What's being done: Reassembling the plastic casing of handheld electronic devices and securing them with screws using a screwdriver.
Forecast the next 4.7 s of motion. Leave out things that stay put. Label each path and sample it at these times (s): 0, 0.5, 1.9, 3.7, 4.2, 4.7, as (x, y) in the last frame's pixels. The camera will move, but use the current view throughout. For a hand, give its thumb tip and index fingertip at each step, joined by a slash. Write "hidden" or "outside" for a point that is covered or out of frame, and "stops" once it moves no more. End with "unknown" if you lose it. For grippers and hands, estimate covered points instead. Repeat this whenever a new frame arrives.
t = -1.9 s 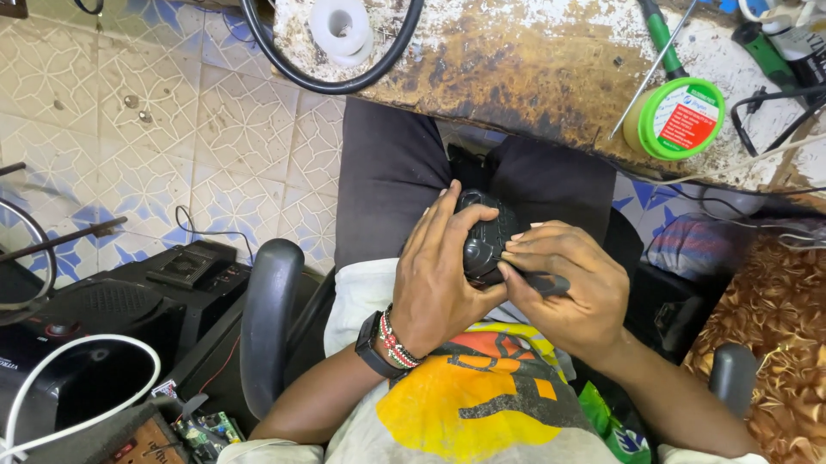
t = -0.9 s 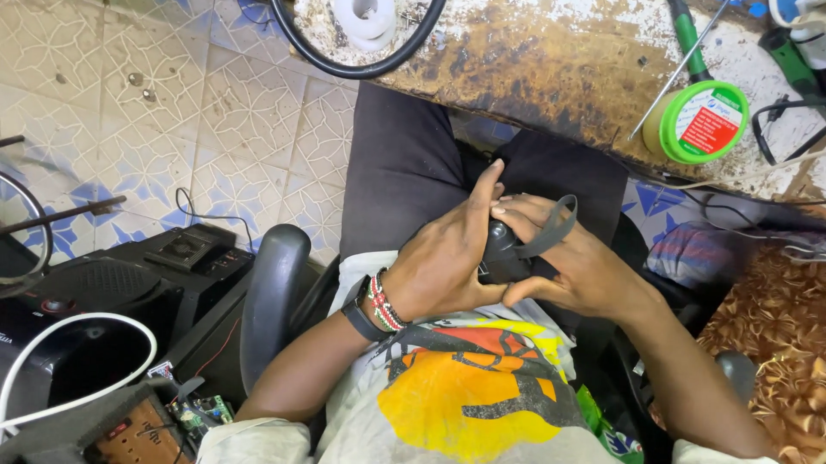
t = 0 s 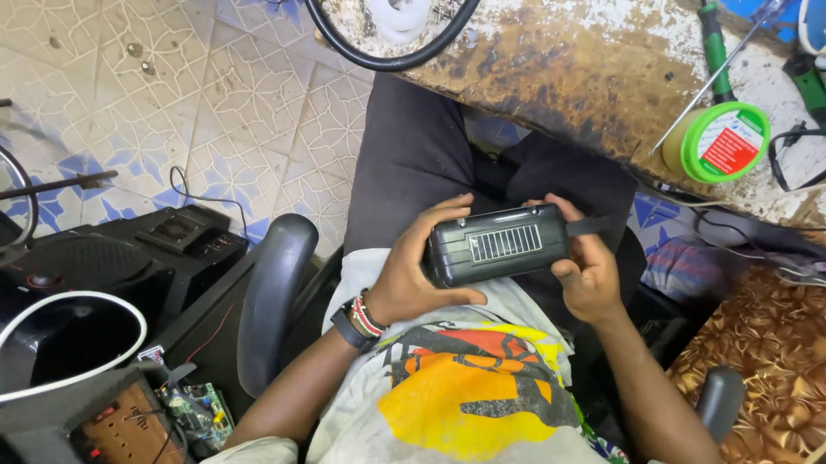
black portable radio with strap: (499, 245) (501, 261) (467, 258) hidden hidden (462, 221)
left hand: (490, 304)/(468, 210) (502, 282)/(475, 219) (476, 278)/(454, 233) unknown
right hand: (558, 271)/(551, 198) (544, 315)/(557, 230) outside unknown

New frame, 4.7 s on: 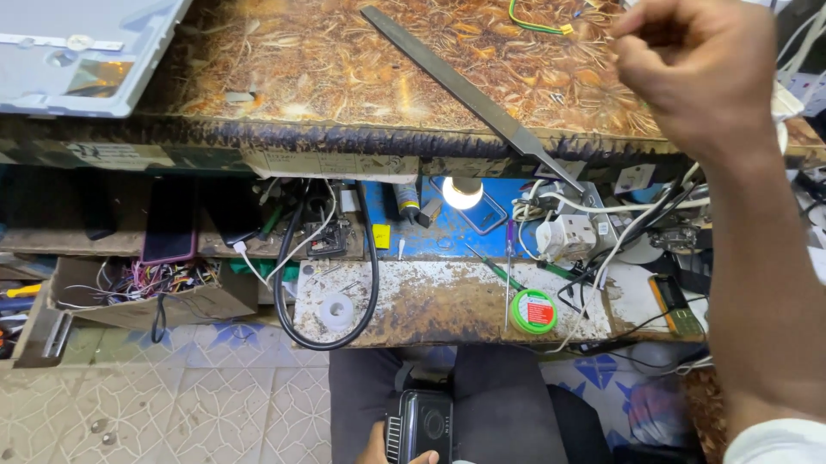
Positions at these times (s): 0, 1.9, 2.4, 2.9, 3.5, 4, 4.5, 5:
black portable radio with strap: (421, 428) (417, 442) (419, 444) (418, 444) (416, 441) (416, 440) (420, 440) (419, 446)
long screwdriver with clear purple handle: (508, 271) (508, 271) (508, 271) (508, 271) (508, 271) (506, 252) (549, 298) (543, 345)
left hand: (439, 447)/(403, 428) (426, 449)/(395, 430) (431, 452)/(397, 435) (430, 450)/(398, 433) (427, 448)/(397, 429) (427, 447)/(397, 429) (427, 439)/(401, 429) (408, 430)/(408, 396)

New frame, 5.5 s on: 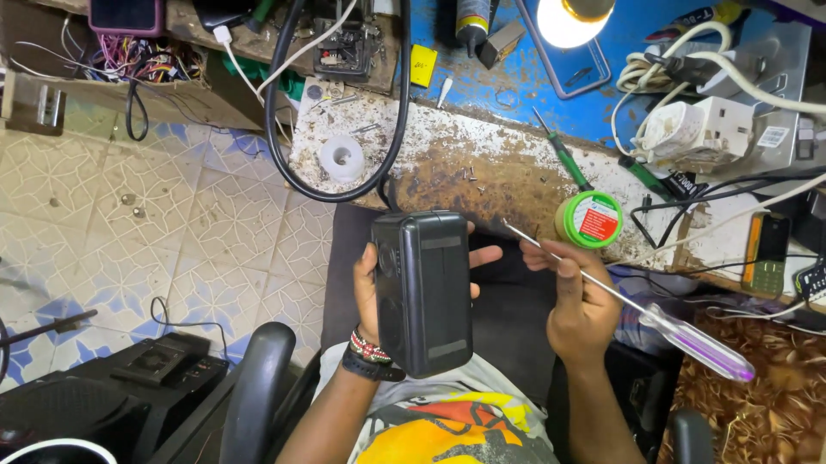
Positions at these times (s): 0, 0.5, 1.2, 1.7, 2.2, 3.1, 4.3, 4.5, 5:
black portable radio with strap: (423, 293) (429, 311) (436, 316) (443, 296) (441, 322) (406, 349) (389, 334) stops
long screwdriver with clear purple handle: (629, 302) (636, 337) (638, 377) (668, 365) (653, 362) (602, 370) (531, 388) (505, 396) (482, 387)
small silver screw: (505, 223) (488, 260) (497, 265) (524, 250) (527, 263) (483, 296) (415, 321) (398, 327) (391, 317)
left hand: (370, 245)/(469, 226) (371, 256)/(478, 232) (376, 266)/(484, 240) (421, 289)/(432, 238) (409, 286)/(447, 247) (394, 284)/(464, 304) (404, 357)/(389, 270) (409, 337)/(382, 269) (407, 326)/(382, 275)
right hand: (570, 261)/(543, 242) (563, 295)/(536, 276) (546, 301)/(526, 287) (594, 304)/(582, 288) (605, 317)/(597, 306) (566, 341)/(558, 329) (488, 353)/(482, 349) (465, 362)/(457, 355) (443, 348)/(436, 341)

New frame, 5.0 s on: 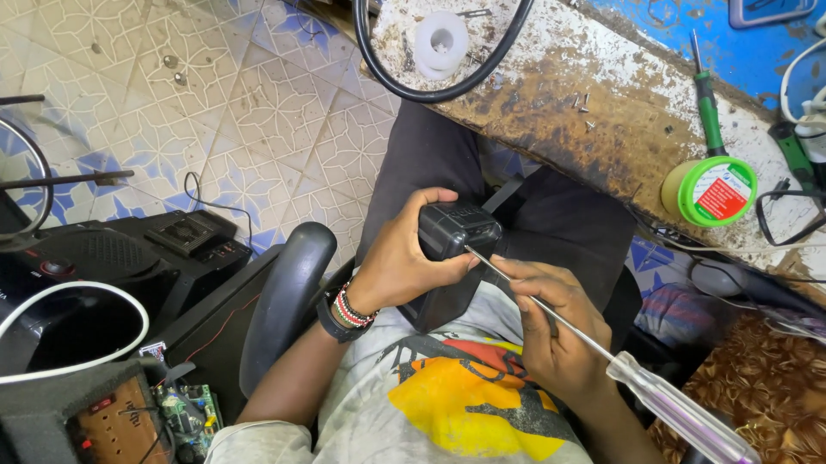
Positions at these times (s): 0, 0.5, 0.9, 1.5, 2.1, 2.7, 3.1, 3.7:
black portable radio with strap: (452, 259) (448, 255) (461, 255) (469, 255) (478, 258) (480, 253) (483, 233) (483, 233)
long screwdriver with clear purple handle: (609, 358) (584, 328) (573, 355) (584, 345) (611, 329) (628, 317) (618, 314) (616, 305)
left hand: (472, 261)/(453, 198) (466, 255)/(447, 192) (485, 254)/(467, 191) (493, 246)/(472, 197) (510, 248)/(481, 195) (512, 253)/(477, 193) (514, 237)/(475, 172) (510, 238)/(473, 173)
right hand: (522, 295)/(514, 286) (489, 265)/(492, 262) (487, 268)/(510, 298) (658, 449)/(650, 368) (658, 368)/(672, 371) (698, 352)/(684, 356) (691, 346)/(670, 345) (666, 342)/(669, 341)

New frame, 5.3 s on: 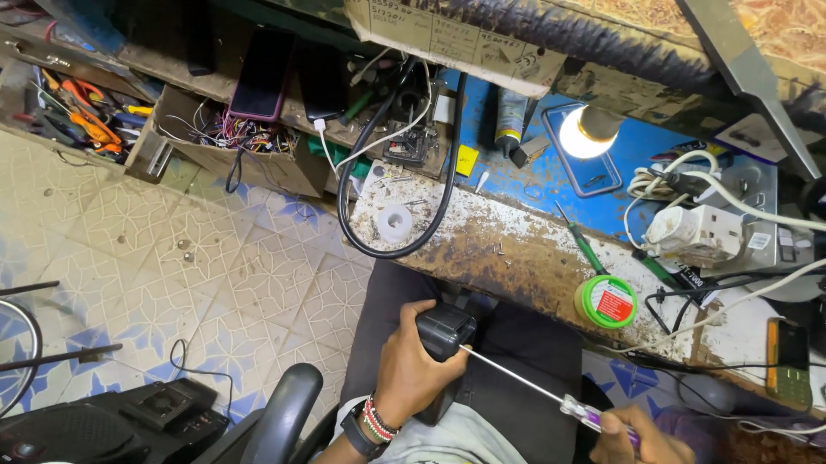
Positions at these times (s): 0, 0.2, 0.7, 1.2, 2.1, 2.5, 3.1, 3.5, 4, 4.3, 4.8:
black portable radio with strap: (444, 348) (445, 347) (454, 348) (464, 350) (473, 341) (492, 353) (468, 365) (462, 368) (469, 376) (468, 376) (470, 366)
long screwdriver with clear purple handle: (555, 400) (558, 399) (562, 406) (565, 430) (559, 405) (569, 433) (560, 314) (573, 317) (614, 339) (619, 350) (597, 363)
small silver screw: (507, 263) (507, 263) (507, 263) (507, 263) (507, 263) (507, 263) (507, 263) (496, 253) (491, 280) (494, 285) hidden
left hand: (464, 350)/(432, 305) (465, 350)/(433, 305) (473, 355)/(443, 306) (483, 361)/(456, 308) (494, 352)/(464, 305) (504, 347)/(488, 306) (461, 326)/(479, 295) (441, 329)/(476, 272) (440, 324)/(496, 266) (438, 328)/(498, 276) (445, 328)/(497, 278)
right hand: (604, 413)/(597, 414) (600, 423)/(608, 411) (601, 423)/(602, 444) (583, 426)/(567, 460) (570, 429)/(567, 402) (533, 405)/(516, 384) (529, 281)/(518, 266) (536, 284)/(520, 267) (570, 312)/(539, 309) (567, 316)/(535, 318) (556, 328)/(536, 318)

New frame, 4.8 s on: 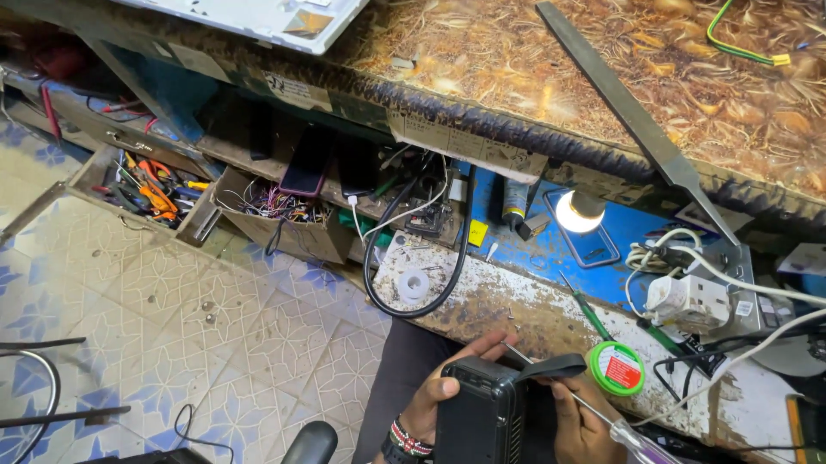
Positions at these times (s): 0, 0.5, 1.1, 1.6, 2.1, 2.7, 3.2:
black portable radio with strap: (480, 415) (480, 420) (479, 425) (481, 444) (478, 404) (474, 387) (478, 405)
long screwdriver with clear purple handle: (601, 419) (602, 422) (604, 426) (618, 422) outside outside (604, 434)
small silver screw: hidden hidden hidden (502, 346) (554, 369) (506, 363) hidden
left hand: (458, 374)/(504, 334) (458, 381)/(505, 337) (465, 388)/(505, 338) (470, 406)/(496, 335) (481, 390)/(465, 332) (483, 382)/(458, 328) (489, 390)/(466, 342)
right hand: (560, 382)/(542, 375) (560, 383)/(545, 376) (556, 387)/(541, 373) (566, 387)/(545, 371) (628, 432)/(617, 423) (565, 415)/(552, 402) (549, 385)/(538, 391)

